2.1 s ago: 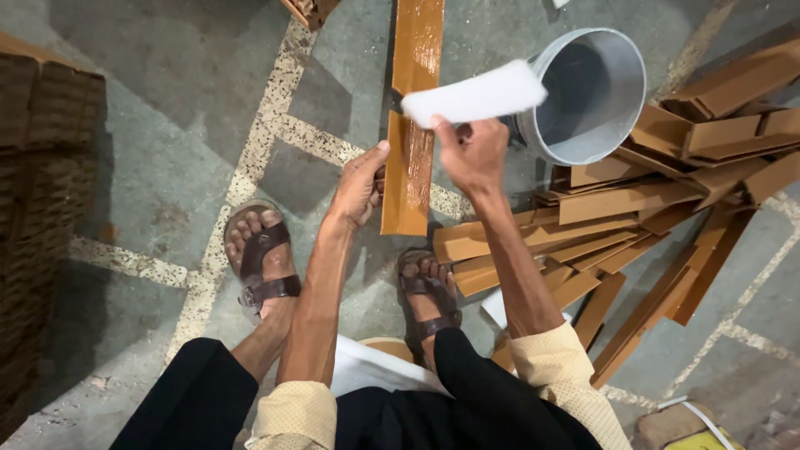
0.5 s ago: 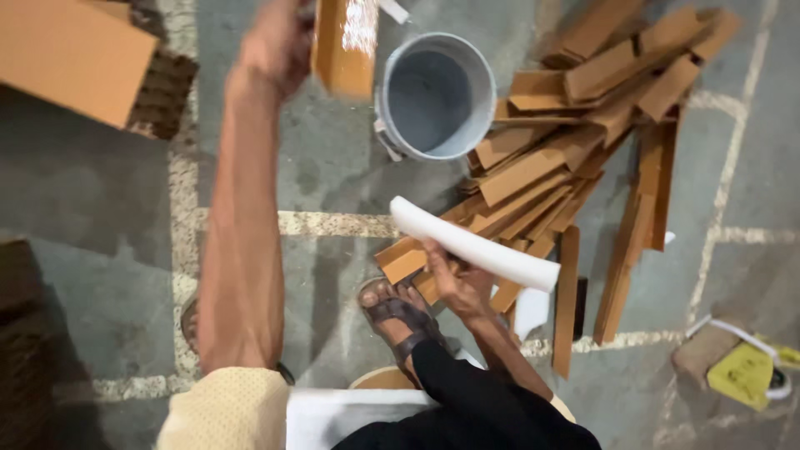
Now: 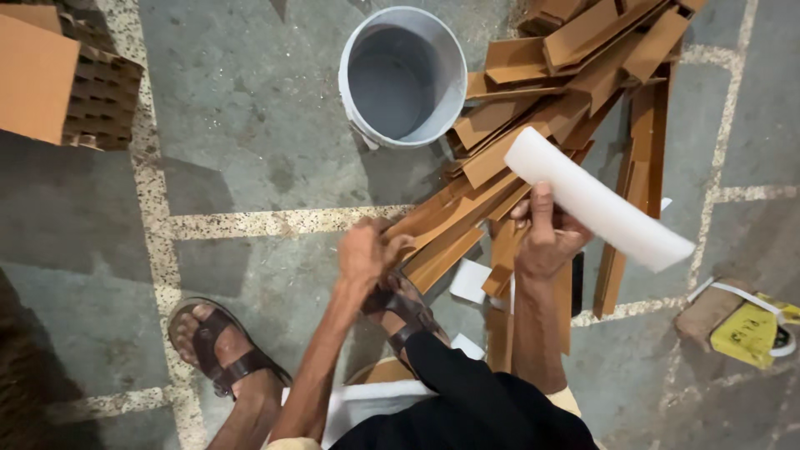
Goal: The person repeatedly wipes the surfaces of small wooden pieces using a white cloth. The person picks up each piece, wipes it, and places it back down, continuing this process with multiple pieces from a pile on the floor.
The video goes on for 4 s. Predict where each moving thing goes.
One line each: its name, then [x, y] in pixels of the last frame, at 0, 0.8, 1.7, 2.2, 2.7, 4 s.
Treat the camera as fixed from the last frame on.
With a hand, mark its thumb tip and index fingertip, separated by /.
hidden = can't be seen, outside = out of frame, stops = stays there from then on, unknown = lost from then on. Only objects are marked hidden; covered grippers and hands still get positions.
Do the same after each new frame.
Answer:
white foam strip: [598, 202] [536, 202] [492, 149] [456, 166] [412, 151] [421, 42]
brown notched angle piece: [438, 212] [299, 246] [325, 220] [350, 209] [204, 95] [256, 166]
left hand: [403, 233]/[387, 217] [216, 272]/[251, 249] [355, 225]/[340, 202] [378, 178]/[370, 179] [209, 111]/[185, 73] [267, 234]/[306, 214]
right hand: [539, 183]/[545, 176] [481, 191]/[488, 184] [441, 191]/[478, 77] [449, 161]/[510, 82] [369, 239]/[446, 106] [402, 85]/[407, 65]

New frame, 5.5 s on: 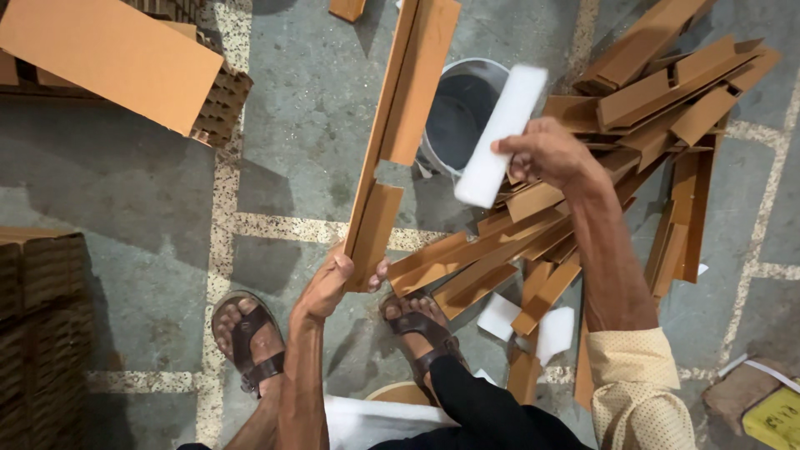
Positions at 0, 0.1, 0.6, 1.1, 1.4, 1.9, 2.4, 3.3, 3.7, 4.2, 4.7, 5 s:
white foam strip: [501, 136] [507, 137] [502, 143] [583, 47] [625, 34] [610, 13] [518, 91] [577, 42] [523, 71] [624, 38] [552, 50] [549, 110]
brown notched angle piece: [392, 153] [395, 153] [430, 153] [439, 160] [436, 158] [433, 157] [410, 150] [401, 156] [411, 170] [410, 163] [415, 170] [416, 171]
left hand: [338, 258]/[380, 242] [340, 257]/[383, 244] [375, 270]/[406, 232] [376, 276]/[407, 235] [377, 275]/[403, 229] [374, 279]/[403, 231] [364, 271]/[394, 226] [348, 263]/[401, 255] [348, 270]/[409, 282] [342, 271]/[402, 276] [349, 275]/[396, 267] [345, 271]/[393, 269]
right hand: [502, 141]/[504, 149] [509, 138]/[508, 146] [483, 129]/[487, 103] [548, 17]/outside [560, 37]/[575, 15] [533, 46]/[554, 18] [456, 116]/[459, 96] [498, 76]/[496, 84] [460, 59]/[474, 49] [513, 48]/[529, 34] [471, 74]/[477, 58] [476, 131]/[480, 118]

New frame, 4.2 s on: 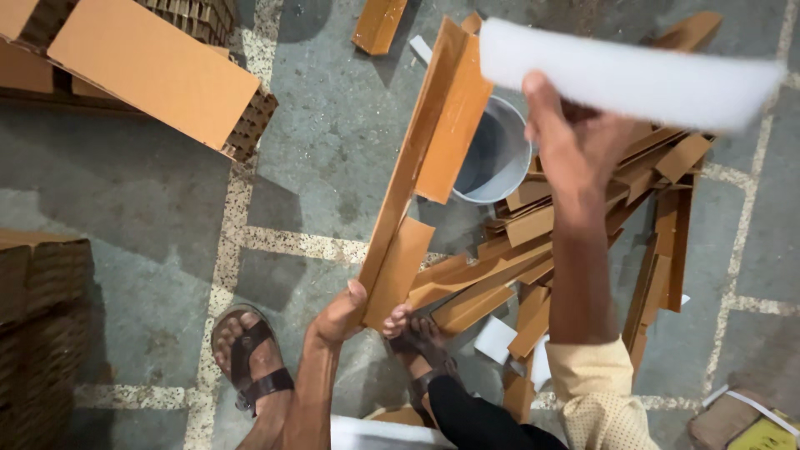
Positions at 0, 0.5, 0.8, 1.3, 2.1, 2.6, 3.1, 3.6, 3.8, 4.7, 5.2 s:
white foam strip: [629, 77] [562, 84] [559, 138] [621, 53] [401, 159] [435, 280] [635, 44] [480, 185] [583, 65] [631, 33] [515, 173]
brown notched angle piece: [420, 181] [424, 188] [425, 189] [430, 197] [408, 205] [411, 175] [424, 191] [402, 172] [405, 177] [409, 171] [416, 161]
left hand: [350, 283]/[407, 291] [356, 288]/[400, 282] [352, 283]/[397, 284] [357, 294]/[407, 274] [346, 282]/[396, 277] [352, 292]/[407, 296] [342, 289]/[408, 295] [335, 274]/[400, 284] [335, 279]/[404, 285] [335, 276]/[405, 285] [351, 278]/[400, 271]
right hand: [527, 81]/[541, 69] [486, 102]/[491, 87] [490, 154]/[494, 142] [522, 67]/[530, 68] [475, 212]/[481, 195] [435, 287]/[447, 285] [531, 100]/[530, 86] [433, 198]/[432, 181] [495, 55]/[514, 39] [527, 57]/[532, 52] [459, 176]/[467, 163]

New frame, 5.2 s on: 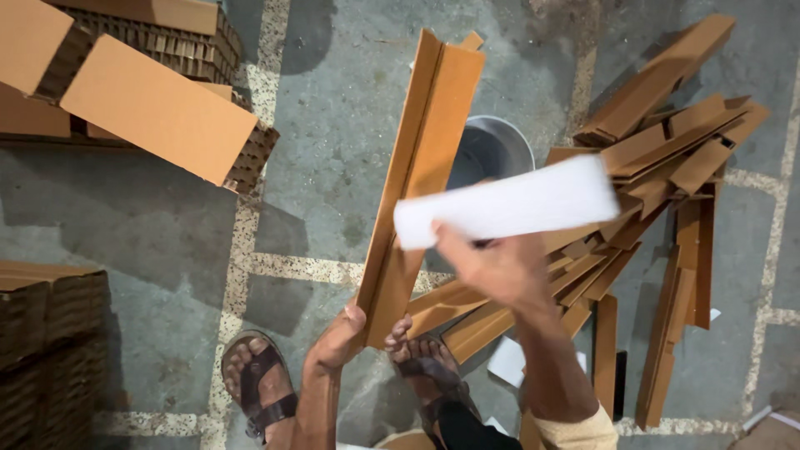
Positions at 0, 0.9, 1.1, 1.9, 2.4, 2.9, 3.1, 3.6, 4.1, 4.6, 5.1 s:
white foam strip: [506, 205] [583, 86] [617, 104] [415, 162] [391, 242] [385, 190] [373, 232] [417, 189] [537, 161] [464, 148] [523, 130]
brown notched angle piece: [412, 190] [406, 209] [390, 205] [350, 239] [351, 237] [347, 244] [347, 235] [358, 227] [355, 225] [349, 209] [363, 206]
left hand: [350, 310]/[401, 298] [344, 314]/[397, 301] [333, 303]/[389, 308] [298, 303]/[354, 318] [301, 295]/[352, 311] [306, 288]/[354, 306] [300, 284]/[355, 294] [311, 268]/[363, 263] [330, 278]/[352, 270] [318, 265]/[361, 264] [345, 263]/[365, 261]
right hand: [451, 210]/[459, 196] [503, 104]/[505, 94] [518, 100]/[529, 93] [385, 180]/[384, 165] [362, 251]/[360, 239] [360, 213]/[358, 204] [355, 255]/[351, 247] [385, 215]/[388, 206] [476, 171]/[489, 153] [461, 171]/[459, 155] [508, 153]/[511, 150]

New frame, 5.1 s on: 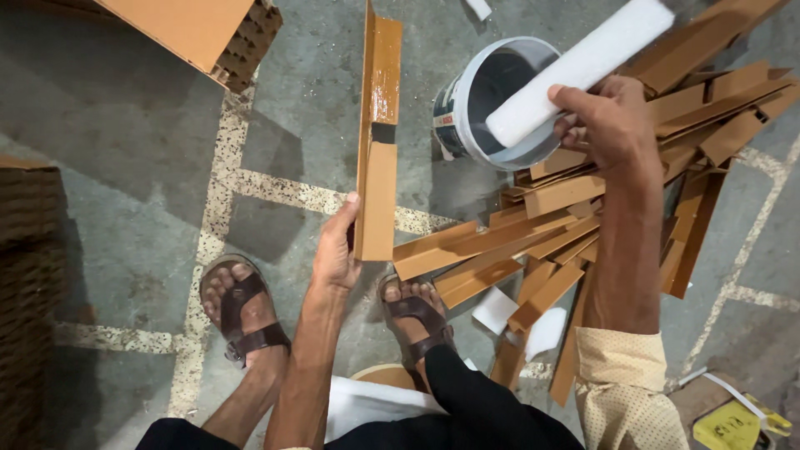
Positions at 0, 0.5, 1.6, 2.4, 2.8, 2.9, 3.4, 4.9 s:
white foam strip: [579, 72] [507, 113] [400, 39] [392, 33] [401, 69] [400, 82] [488, 107] [554, 111]
brown notched angle piece: [378, 135] [381, 133] [361, 135] [348, 135] [349, 138] [349, 140] [365, 130] [391, 124]
left hand: [350, 197]/[372, 197] [363, 198]/[382, 204] [324, 198]/[345, 204] [320, 195]/[332, 221] [319, 196]/[338, 214] [318, 197]/[339, 211] [343, 197]/[360, 195] [369, 206]/[390, 210]
right hand: [555, 97]/[557, 96] [478, 163]/[476, 156] [402, 65]/[398, 53] [399, 39]/[399, 45] [395, 107]/[391, 109] [395, 120]/[391, 118] [448, 134]/[446, 135] [540, 129]/[537, 134]

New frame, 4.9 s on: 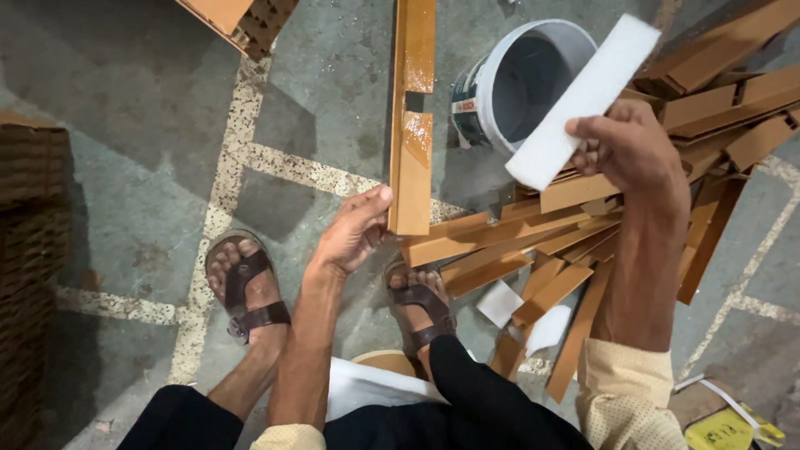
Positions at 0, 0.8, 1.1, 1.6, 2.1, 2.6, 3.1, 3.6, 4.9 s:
white foam strip: [584, 103] [436, 113] [499, 61] [433, 62] [423, 90] [506, 117] [447, 102] [501, 131] [401, 226]
brown notched angle piece: [411, 106] [396, 105] [396, 108] [396, 109] [391, 106] [393, 109] [386, 108] [387, 109] [385, 102]
left hand: [384, 190]/[404, 195] [375, 194]/[390, 200] [374, 195]/[389, 195] [381, 196]/[390, 193] [379, 194]/[387, 190] [371, 195]/[384, 191] [368, 194]/[377, 186] [366, 194]/[370, 178] [361, 186]/[364, 169]
right hand: [567, 121]/[563, 125] [420, 134]/[422, 116] [448, 109]/[448, 101] [416, 106]/[416, 92] [417, 144]/[418, 140] [455, 152]/[452, 146] [431, 141]/[425, 132] [452, 168]/[452, 158] [408, 243]/[393, 231]

